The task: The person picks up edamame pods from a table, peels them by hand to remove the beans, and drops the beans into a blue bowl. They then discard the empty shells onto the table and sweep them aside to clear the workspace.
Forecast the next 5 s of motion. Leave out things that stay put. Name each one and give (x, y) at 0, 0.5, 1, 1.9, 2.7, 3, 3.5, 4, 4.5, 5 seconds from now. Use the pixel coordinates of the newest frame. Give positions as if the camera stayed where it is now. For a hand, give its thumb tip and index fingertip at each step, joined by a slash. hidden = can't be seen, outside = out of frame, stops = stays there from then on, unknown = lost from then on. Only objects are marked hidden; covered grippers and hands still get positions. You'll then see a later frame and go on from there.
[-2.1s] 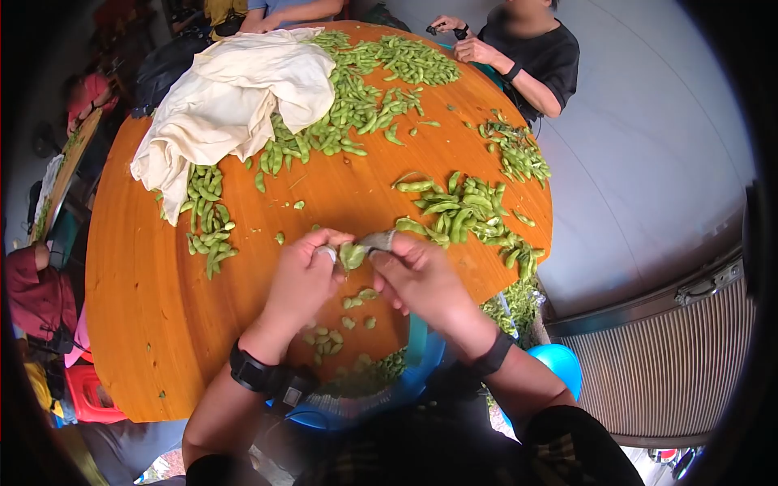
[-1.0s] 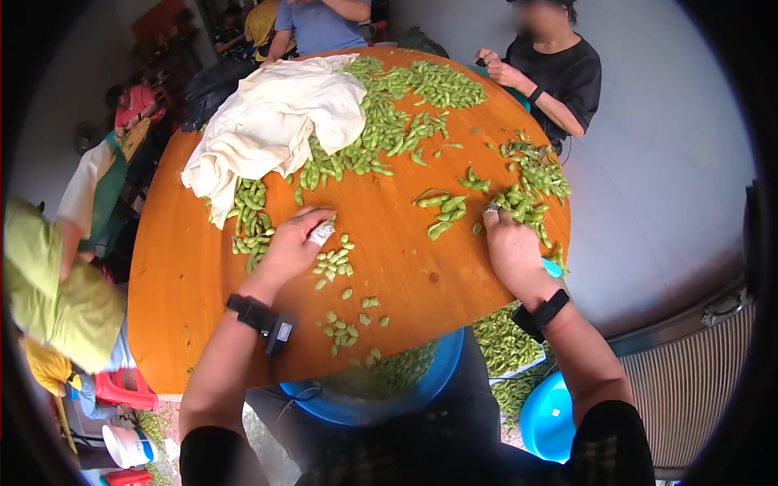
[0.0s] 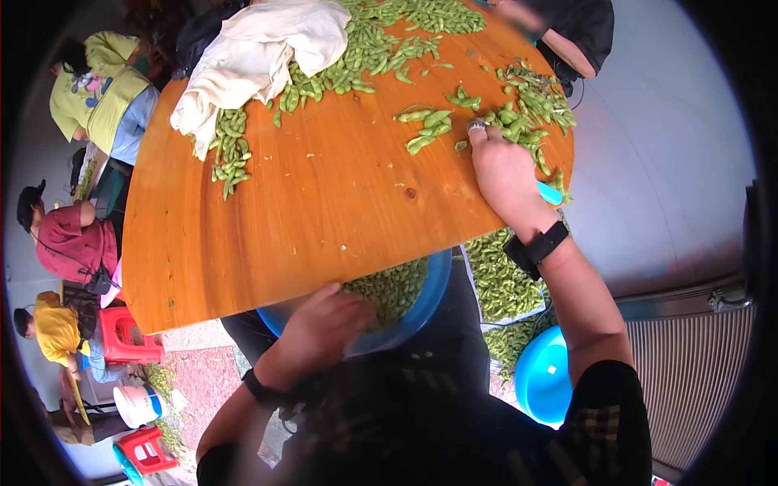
small knife with teal handle: (546, 190) hidden hidden hidden hidden hidden hidden hidden (497, 282) (434, 291)
cream cloth sack: (255, 58) (255, 58) (255, 58) (254, 40) (242, 66) stops
pile of empty edamame shells: (508, 126) (512, 114) (552, 170) (525, 173) stops
heap of green edamame pods: hidden hidden hidden (333, 53) (338, 91) (317, 133) (315, 158) (300, 132) (300, 149) (300, 149)
small cluster of edamame pods: (230, 151) (230, 151) (230, 151) (230, 151) (230, 151) (230, 151) (237, 153) (247, 154) (245, 167) (245, 167)
green edamame pod: hidden hidden hidden hidden hidden hidden hidden hidden (392, 172) (379, 216)
left hand: (354, 331)/(369, 320) (373, 143)/(369, 111) (541, 161)/(544, 134) outside (359, 73)/(351, 58) (353, 117)/(345, 94) (227, 143)/(217, 127) (325, 148)/(336, 124) (374, 183)/(385, 167) (365, 233)/(383, 198)
right hand: (486, 149)/(482, 137) (535, 138)/(536, 136) (580, 236)/(582, 235) (509, 307)/(511, 311) (497, 324)/(497, 325) (496, 323)/(496, 321) (501, 345)/(501, 348) (493, 343)/(494, 345) (496, 285)/(484, 268) (400, 239)/(396, 253)

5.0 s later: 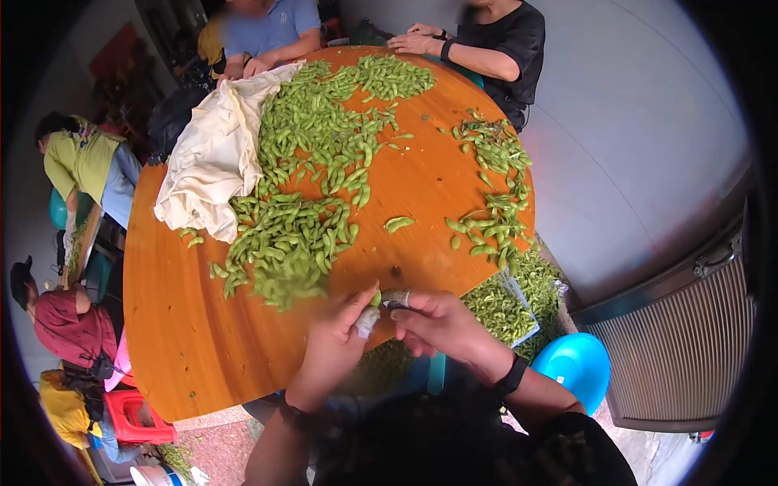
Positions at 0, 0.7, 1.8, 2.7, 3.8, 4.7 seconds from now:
small knife with teal handle: (433, 352) (423, 360) (415, 361) (401, 355) (429, 344) (399, 363)
green edamame pod: (376, 300) (374, 304) (367, 306) (353, 302) (377, 302) hidden
left hand: (366, 316)/(376, 285) (367, 318)/(371, 296) (370, 319)/(369, 306) (351, 319)/(356, 294) (306, 308)/(309, 297) (334, 330)/(335, 302)
right hand: (397, 316)/(395, 328) (390, 323)/(390, 335) (381, 316)/(370, 318) (367, 314)/(353, 302) (399, 300)/(386, 301) (354, 325)/(351, 336)

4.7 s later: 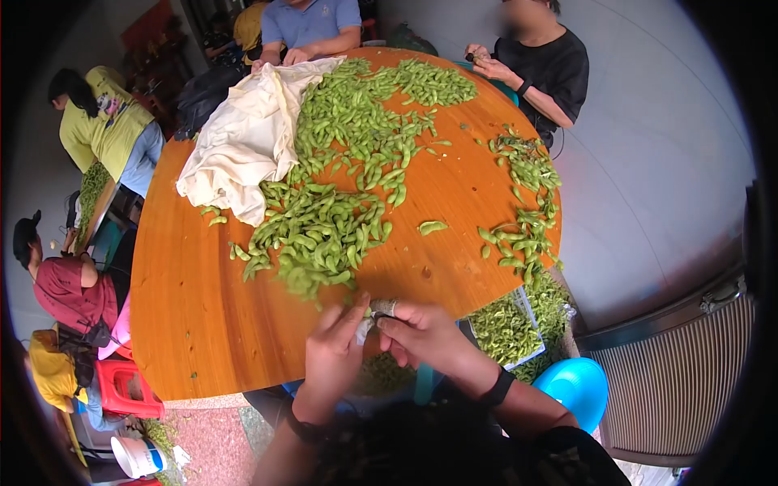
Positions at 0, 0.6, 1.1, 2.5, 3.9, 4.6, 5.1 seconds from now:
small knife with teal handle: (423, 364) (418, 366) (409, 369) (374, 330) (370, 336) (381, 332) (383, 339)
green edamame pod: (368, 312) (363, 315) (347, 317) (345, 321) (338, 327) (349, 325) (355, 336)
left hand: (360, 325)/(366, 297) (358, 330)/(364, 305) (343, 328)/(353, 304) (328, 325)/(341, 316) (334, 335)/(338, 313) (341, 339)/(346, 316) (345, 351)/(348, 331)
right hand: (382, 322)/(378, 333) (377, 317)/(373, 328) (365, 318)/(360, 325) (354, 334)/(354, 319) (353, 342)/(360, 333) (362, 334)/(375, 338) (363, 342)/(383, 344)

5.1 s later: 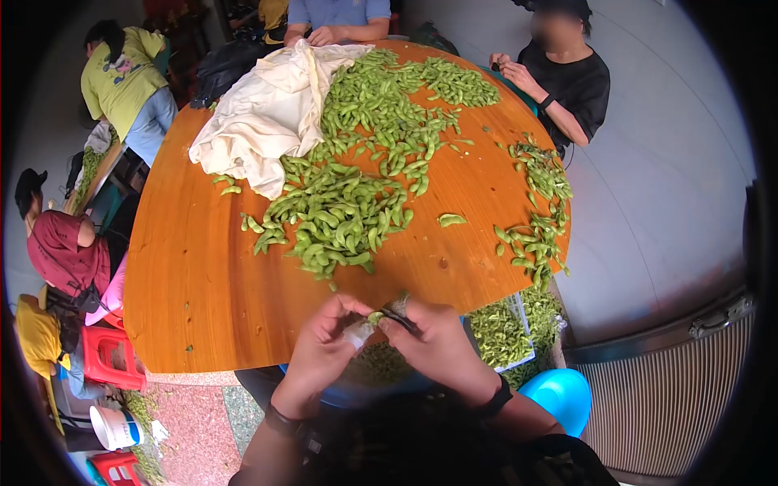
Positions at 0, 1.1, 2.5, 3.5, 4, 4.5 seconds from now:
small knife with teal handle: (404, 322) (406, 334) (433, 352) (437, 319) (433, 326) (449, 363)
green edamame pod: (374, 317) (380, 328) (386, 302) hidden hidden hidden
green edamame pod: hidden hidden hidden (380, 297) (396, 312) (396, 314)
left hand: (362, 332)/(369, 312) (367, 336)/(372, 316) (390, 335)/(391, 315) (388, 318)/(391, 281) (385, 328)/(397, 281) (385, 332)/(400, 291)
right hand: (383, 324)/(402, 327) (389, 337)/(403, 332) (406, 300)/(403, 309) (424, 322)/(416, 314) (411, 329)/(403, 328) (407, 324)/(398, 324)

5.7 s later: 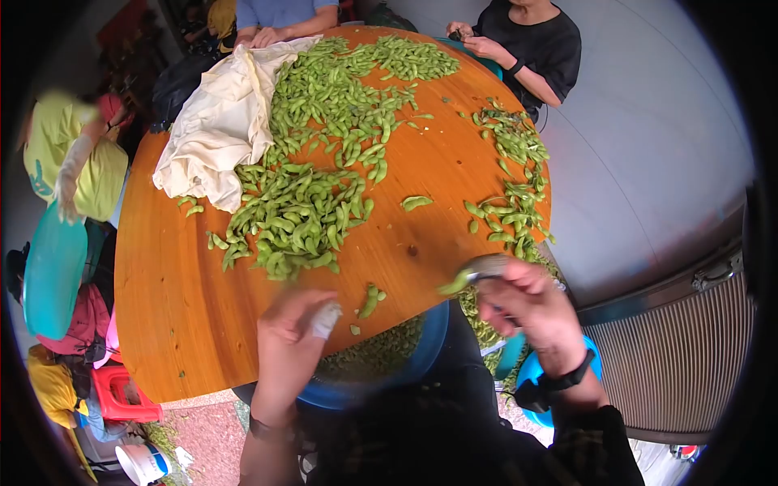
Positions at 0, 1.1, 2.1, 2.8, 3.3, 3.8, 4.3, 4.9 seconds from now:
small knife with teal handle: (511, 334) (393, 334) (391, 302) (421, 355) (414, 360) (404, 304) (415, 360) (379, 320)
green edamame pod: hidden hidden (342, 279) (354, 310) (355, 309) (362, 290) hidden hidden
left hand: (339, 314)/(336, 290) (328, 344)/(319, 313) (328, 304)/(341, 271) (341, 319)/(354, 294) (345, 324)/(356, 283) (299, 305)/(304, 289) (342, 330)/(343, 297) (347, 340)/(354, 304)
right hand: (488, 284)/(472, 281) (369, 341)/(357, 329) (370, 305)/(355, 297) (375, 309)/(360, 311) (368, 318)/(358, 319) (384, 306)/(370, 293) (370, 320)/(362, 321) (355, 327)/(368, 324)

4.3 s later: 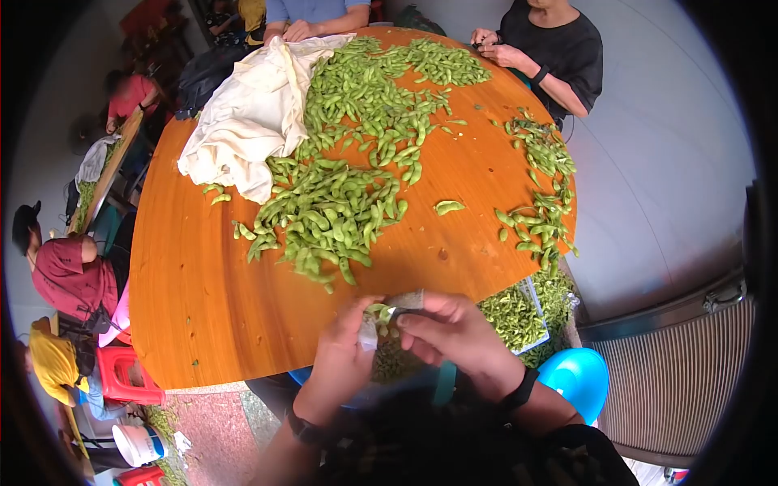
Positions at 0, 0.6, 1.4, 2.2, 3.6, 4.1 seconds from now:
small knife with teal handle: (444, 362) (410, 321) (464, 336) (438, 368) (410, 334) (412, 335)
green edamame pod: hidden hidden (395, 294) (397, 312) (378, 326) (386, 326)
left hand: (371, 328)/(377, 296) (376, 339)/(387, 304) (388, 314)/(393, 285) (383, 328)/(393, 304) (375, 339)/(380, 309) (382, 340)/(390, 305)
right hand: (402, 320)/(394, 321) (386, 327)/(399, 324) (438, 325)/(424, 311) (410, 324)/(398, 318) (398, 337)/(390, 326) (400, 337)/(392, 328)

